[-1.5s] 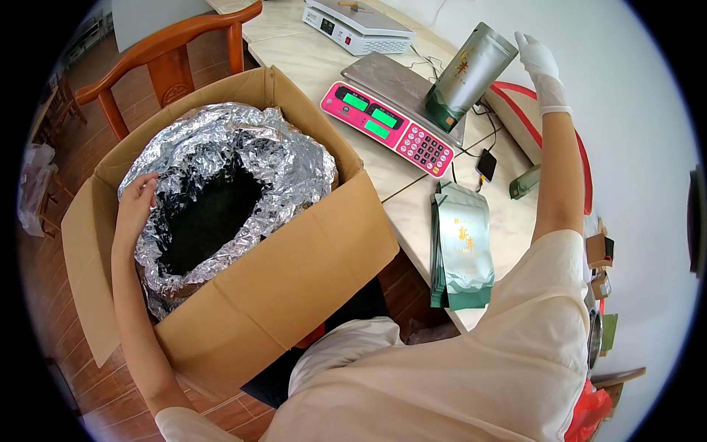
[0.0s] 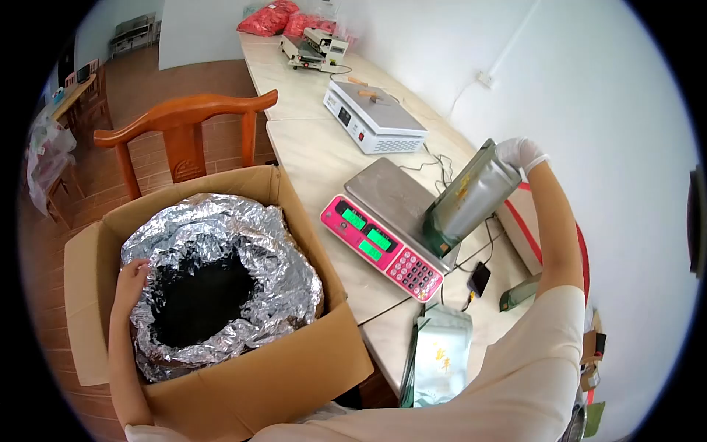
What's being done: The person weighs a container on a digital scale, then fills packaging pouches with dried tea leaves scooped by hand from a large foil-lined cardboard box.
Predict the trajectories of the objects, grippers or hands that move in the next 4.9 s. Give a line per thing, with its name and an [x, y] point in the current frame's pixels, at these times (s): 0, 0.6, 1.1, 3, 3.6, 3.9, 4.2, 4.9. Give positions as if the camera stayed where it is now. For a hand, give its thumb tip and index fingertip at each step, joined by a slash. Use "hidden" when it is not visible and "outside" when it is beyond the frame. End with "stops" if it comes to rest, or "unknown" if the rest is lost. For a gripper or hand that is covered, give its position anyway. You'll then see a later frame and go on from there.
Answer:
green and silver tea pouch: [470, 199] [469, 200] [472, 199] [448, 233] stops
right hand: [493, 169]/[494, 170] [486, 171]/[485, 173] [504, 154]/[497, 148] [212, 281]/[206, 265] [372, 266]/[375, 270] [341, 287]/[353, 287] [348, 293]/[348, 293] [265, 288]/[265, 284]

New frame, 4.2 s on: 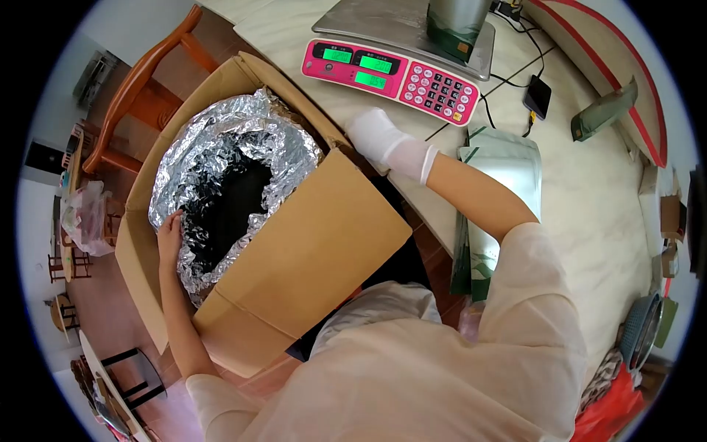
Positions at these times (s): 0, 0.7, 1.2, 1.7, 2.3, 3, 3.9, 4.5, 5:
green and silver tea pouch: [456, 27] [456, 27] [456, 27] [456, 27] [456, 27] outside [178, 187] [199, 207] [206, 214]
left hand: [177, 217]/[181, 212] [170, 213]/[175, 205] [173, 211]/[178, 201] [169, 212]/[175, 202] [170, 214]/[175, 205] [173, 216]/[178, 206] [103, 225]/[113, 209] [135, 216]/[138, 227] [141, 220]/[139, 218]
right hand: [363, 141]/[364, 140] [235, 174]/[238, 170] [443, 145]/[453, 147] [449, 176]/[450, 173] [256, 170]/[258, 165] outside [123, 178]/[128, 176] [142, 205]/[134, 178] [146, 220]/[151, 208]

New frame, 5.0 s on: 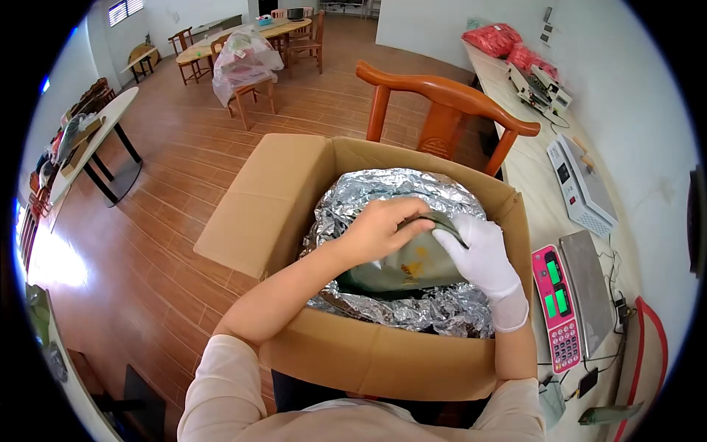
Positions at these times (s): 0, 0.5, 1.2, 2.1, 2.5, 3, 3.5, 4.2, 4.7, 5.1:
green and silver tea pouch: [403, 257] [408, 262] [415, 263] [419, 268] [420, 264] [421, 263] [418, 268] [425, 257] [425, 262] [433, 265]
left hand: [429, 226]/[425, 219] [428, 236]/[425, 231] [413, 236]/[408, 228] [421, 247]/[415, 241] [420, 240]/[413, 236] [419, 237]/[413, 228] [420, 244]/[416, 238] [405, 222]/[399, 215] [425, 239]/[421, 231] [414, 223]/[410, 218]
right hand: [436, 236]/[446, 235] [434, 244]/[447, 241] [441, 256]/[449, 248] [440, 253]/[444, 251] [439, 249]/[446, 246] [442, 247]/[448, 244] [431, 252]/[435, 244] [452, 239]/[453, 238] [435, 242]/[445, 242] [448, 245]/[456, 241]

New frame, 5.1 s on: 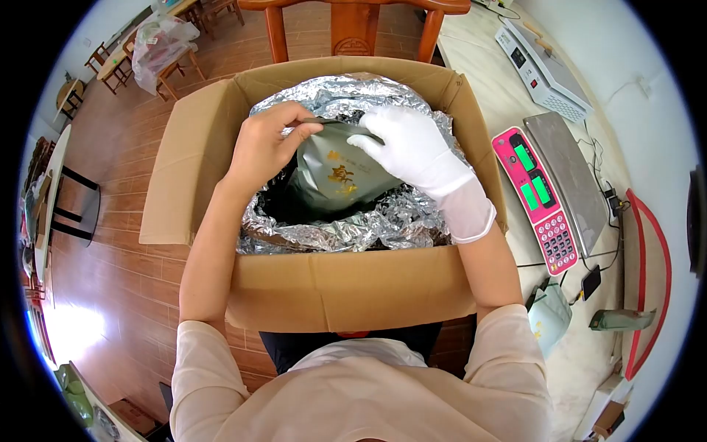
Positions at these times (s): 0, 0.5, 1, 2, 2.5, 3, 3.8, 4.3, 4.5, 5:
green and silver tea pouch: [342, 168] [328, 148] [335, 167] [651, 343] [622, 351] [622, 342] stops
green and silver tea pouch: [549, 314] [549, 314] [549, 314] [549, 314] [549, 314] [549, 314] [549, 314] [549, 314] [544, 370] [575, 357]
left hand: [311, 126]/[306, 122] [286, 109]/[277, 107] [309, 135]/[303, 133] [311, 128]/[312, 132] [302, 139]/[300, 146] [320, 124]/[320, 123] [507, 370]/[513, 276] [487, 355]/[494, 318] [447, 323]/[457, 304] [404, 297]/[414, 288]
right hand: [360, 139]/[373, 133] [370, 130]/[388, 126] [356, 142]/[375, 141] unknown

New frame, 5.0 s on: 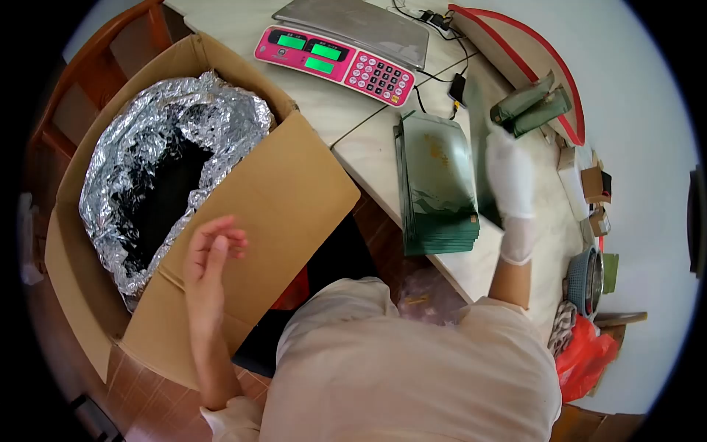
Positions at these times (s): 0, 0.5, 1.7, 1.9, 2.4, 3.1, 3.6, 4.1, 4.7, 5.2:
green and silver tea pouch: [482, 149] [129, 150] [121, 194] [122, 193] [125, 195] [123, 177] [123, 157] [131, 188] [143, 184] [139, 175]
left hand: [222, 235]/[231, 220] [97, 196]/[56, 172] [60, 197]/[93, 176] [62, 199]/[93, 179] [89, 196]/[83, 181] [76, 166]/[104, 153] [123, 162]/[102, 142] [75, 175]/[100, 171] [114, 183]/[121, 185] [108, 188]/[112, 198]
right hand: [487, 143]/[489, 144] [148, 75]/[118, 83] [92, 198]/[111, 193] [92, 197]/[111, 192] [82, 193]/[103, 201] [89, 169]/[103, 177] [90, 129]/[95, 159] [87, 173]/[116, 188] [95, 181]/[126, 191] [116, 172]/[130, 172]

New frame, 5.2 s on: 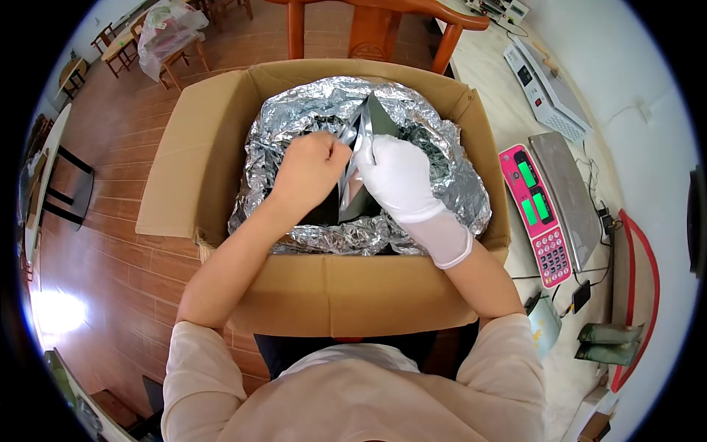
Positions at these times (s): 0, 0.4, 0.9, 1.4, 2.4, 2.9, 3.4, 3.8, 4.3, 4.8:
green and silver tea pouch: [361, 160] [360, 173] [335, 137] [487, 96] [570, 185] [587, 257] [585, 366] [580, 332] [540, 337] [543, 347]
left hand: [342, 147]/[333, 156] [333, 145]/[337, 119] [301, 168]/[291, 155] [434, 262]/[488, 247] [490, 314]/[556, 311] [605, 274]/[683, 230] [564, 313]/[561, 291] [570, 181]/[558, 185] [482, 258]/[493, 247] [575, 258]/[573, 202]
right hand: [364, 147]/[370, 159] [354, 181]/[368, 187] [367, 221]/[367, 198] [430, 242]/[440, 199] unknown

